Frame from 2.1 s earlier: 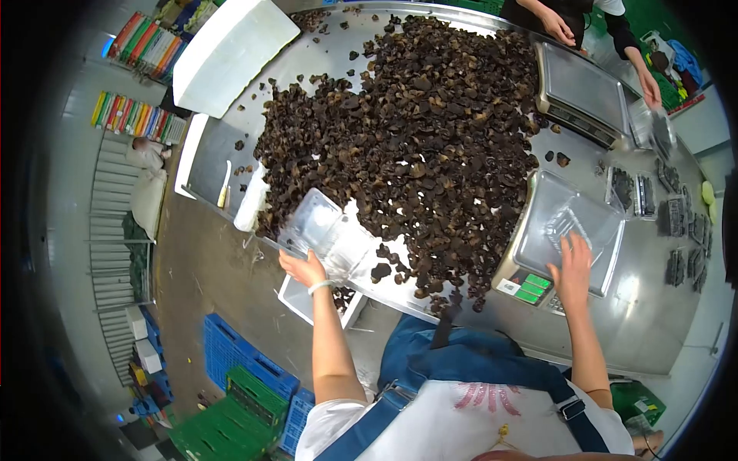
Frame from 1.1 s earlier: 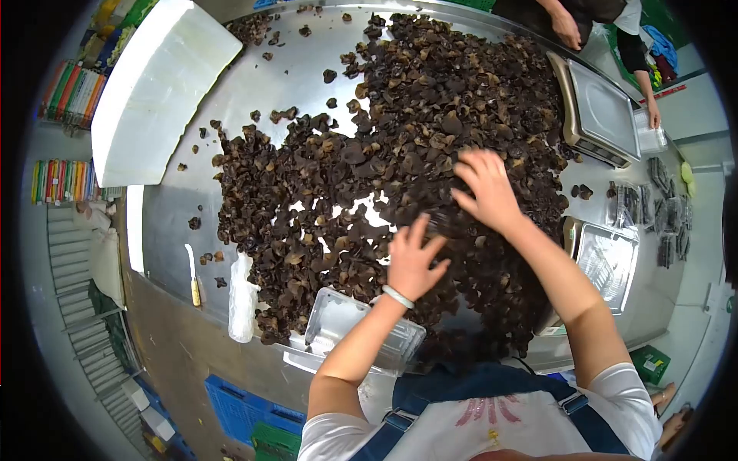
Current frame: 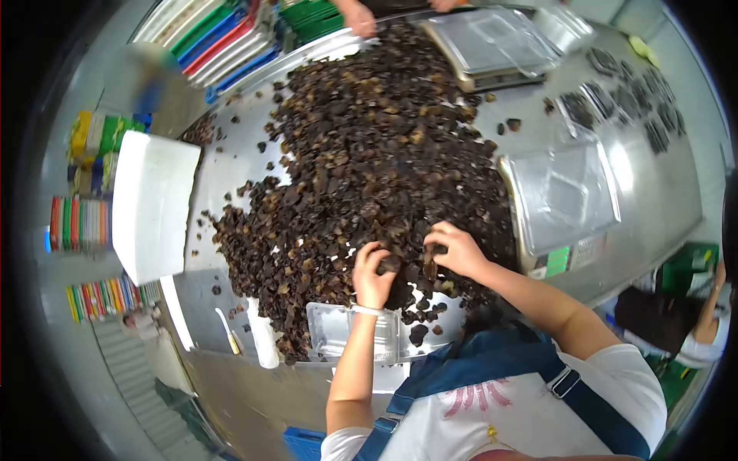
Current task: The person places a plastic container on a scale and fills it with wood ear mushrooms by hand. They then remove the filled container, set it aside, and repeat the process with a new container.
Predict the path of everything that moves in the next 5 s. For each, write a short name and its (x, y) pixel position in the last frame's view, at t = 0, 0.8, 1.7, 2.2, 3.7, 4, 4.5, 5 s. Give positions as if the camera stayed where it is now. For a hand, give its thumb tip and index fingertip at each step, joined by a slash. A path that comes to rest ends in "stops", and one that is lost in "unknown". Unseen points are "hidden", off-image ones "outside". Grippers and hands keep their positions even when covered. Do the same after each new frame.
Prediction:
clear plastic clamshell container: (563, 190) (563, 190) (563, 190) (563, 190) (563, 190) (566, 178) (576, 179) (576, 179)
handful of wood ear mushrooms: (409, 263) (588, 195) (578, 199) stops
left hand: (390, 268)/(385, 251) (587, 200)/(592, 181) (537, 175)/(535, 162) (500, 231)/(494, 219) (482, 277)/(477, 270) (558, 174)/(554, 165) (582, 217)/(585, 216) (562, 257)/(566, 256)
right hand: (433, 256)/(423, 239) (605, 208)/(609, 188) (610, 197)/(611, 186) (627, 225)/(626, 218) (588, 256)/(587, 247) (602, 215)/(605, 201) (604, 238)/(605, 228) (606, 210)/(608, 208)

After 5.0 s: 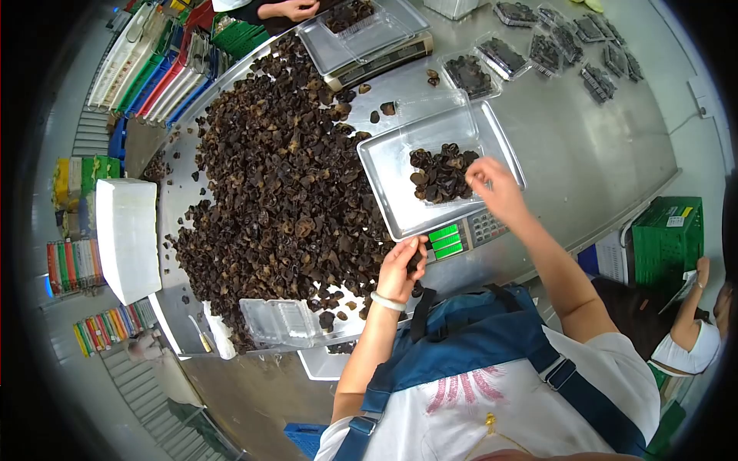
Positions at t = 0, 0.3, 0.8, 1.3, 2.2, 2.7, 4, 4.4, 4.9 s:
clear plastic clamshell container: (441, 152) (441, 152) (441, 152) (439, 152) (453, 168) (598, 114) stops
clear plastic clamshell container: hidden hidden hidden hidden hidden hidden (317, 205) (425, 167) (437, 155)
handful of wood ear mushrooms: (443, 173) (443, 173) (443, 173) (442, 171) (451, 168) (598, 114) stops
left hand: (414, 242)/(425, 239) (346, 322)/(349, 322) (318, 343)/(319, 345) (387, 126)/(399, 130) (409, 208)/(403, 199) (311, 329)/(306, 323) (333, 264)/(330, 260) (309, 227)/(294, 222) (311, 250)/(288, 221)
right hand: (469, 181)/(471, 178) (467, 203)/(467, 199) (488, 192)/(489, 177) (434, 190)/(429, 174) (481, 204)/(483, 196) (559, 154)/(551, 150) (334, 261)/(325, 255) (408, 228)/(394, 207) (325, 229)/(293, 206)

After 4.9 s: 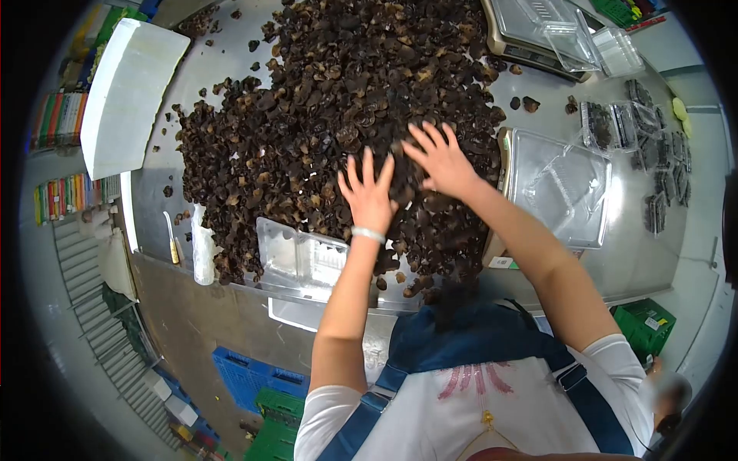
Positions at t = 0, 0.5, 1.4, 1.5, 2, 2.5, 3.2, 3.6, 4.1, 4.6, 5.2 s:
clear plastic clamshell container: (567, 190) (567, 190) (567, 190) (567, 190) (567, 190) (567, 190) (567, 190) (566, 182) (562, 181) (542, 197) (534, 186)
handful of wood ear mushrooms: hidden (421, 227) (561, 217) (581, 210) (569, 205) (571, 210) (571, 210) (560, 203) (568, 208) (546, 195) (535, 184)
left hand: (393, 203)/(392, 159) (416, 240)/(420, 212) (547, 233)/(571, 200) (567, 222)/(592, 194) (547, 221)/(558, 193) (524, 232)/(523, 228) (464, 257)/(466, 244) (532, 228)/(526, 217) (535, 167)/(522, 148) (538, 208)/(531, 196) (530, 229)/(527, 214)
right hand: (424, 187)/(406, 143) (437, 240)/(425, 221) (552, 235)/(570, 201) (569, 226)/(586, 198) (579, 221)/(588, 212) (603, 206)/(603, 200) (609, 243)/(611, 235) (566, 235)/(584, 220) (555, 226)/(555, 211) (584, 245)/(582, 234) (584, 234)/(582, 232)

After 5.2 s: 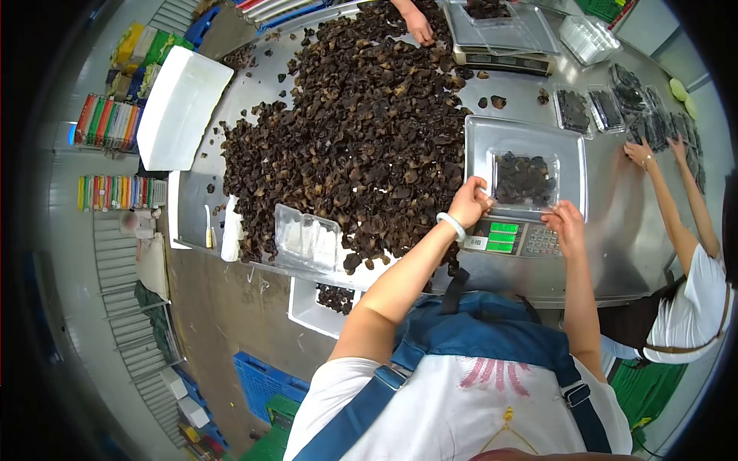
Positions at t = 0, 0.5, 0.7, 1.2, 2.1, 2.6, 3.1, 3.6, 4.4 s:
clear plastic clamshell container: (522, 182) (647, 181) stops
clear plastic clamshell container: hidden (309, 239) (295, 237) (373, 201) (550, 166) stops
clear plastic clamshell container: (308, 239) (310, 241) (297, 239) (360, 207) (282, 240) stops
handful of wood ear mushrooms: (522, 180) (647, 181) stops
handful of wood ear mushrooms: hidden hidden hidden hidden hidden hidden (376, 216) (379, 209) (552, 168)
left hand: (491, 201)/(487, 188) (344, 263)/(338, 258) (323, 256)/(321, 258) (358, 236)/(327, 218) (343, 232)/(329, 215) (331, 155)/(315, 149) (373, 222)/(367, 197) (378, 229)/(373, 190) (539, 175)/(563, 147)
right hand: (556, 207)/(555, 205) (625, 208)/(621, 199) (512, 201)/(515, 184) (382, 249)/(383, 243) (408, 248)/(397, 221) (370, 131)/(370, 106) (389, 227)/(378, 202) (385, 216)/(379, 188) (552, 180)/(566, 156)

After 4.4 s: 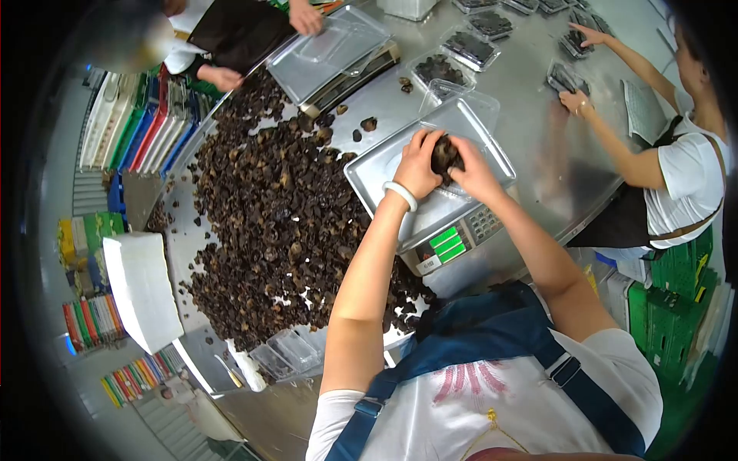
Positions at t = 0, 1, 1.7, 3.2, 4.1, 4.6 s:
clear plastic clamshell container: (457, 133) (457, 133) (457, 133) (484, 136) (592, 76) (592, 76)
clear plastic clamshell container: (288, 352) (288, 352) (288, 352) (288, 352) (416, 161) (425, 160)
handful of wood ear mushrooms: (445, 158) (444, 178) (444, 178) (484, 133) (592, 76) (592, 76)
left hand: (436, 176)/(440, 133) (363, 227)/(356, 217) (332, 228)/(332, 218) (324, 275)/(309, 270) (314, 302)/(306, 302) (352, 292)/(338, 271)
right hand: (453, 169)/(450, 137) (486, 167)/(475, 157) (491, 187)/(485, 177) (516, 176)/(515, 168) (420, 223)/(410, 215) (366, 285)/(337, 265)

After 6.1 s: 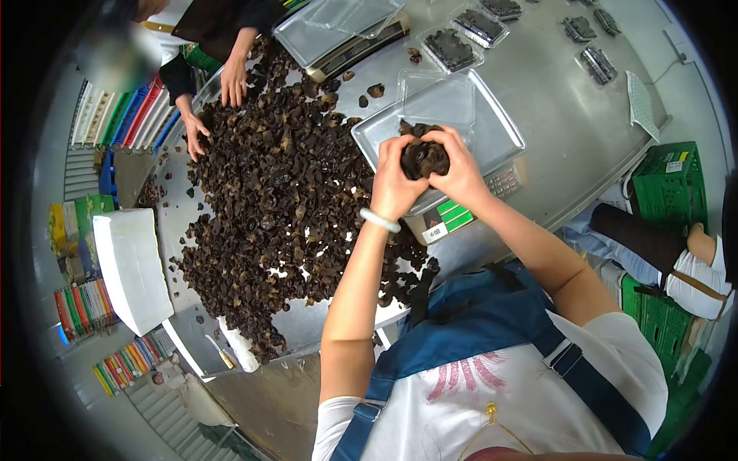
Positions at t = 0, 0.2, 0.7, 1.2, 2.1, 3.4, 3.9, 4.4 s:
clear plastic clamshell container: (436, 121) (436, 121) (436, 121) (436, 121) (436, 121) (433, 126) (430, 141) (438, 165)
handful of wood ear mushrooms: (423, 156) (434, 148) (434, 149) (434, 149) (434, 149) (437, 149) (443, 156) (436, 156)
left hand: (423, 177)/(410, 139) (434, 176)/(427, 127) (397, 169)/(387, 161) (366, 223)/(364, 215) (336, 241)/(350, 239) (403, 178)/(371, 144) (412, 157)/(382, 143) (412, 170)/(398, 149)
right hand: (431, 172)/(427, 136) (448, 172)/(437, 131) (467, 134)/(470, 123) (467, 142)/(458, 128) (449, 182)/(444, 168) (469, 151)/(472, 132) (473, 149)/(475, 133) (497, 152)/(497, 148)

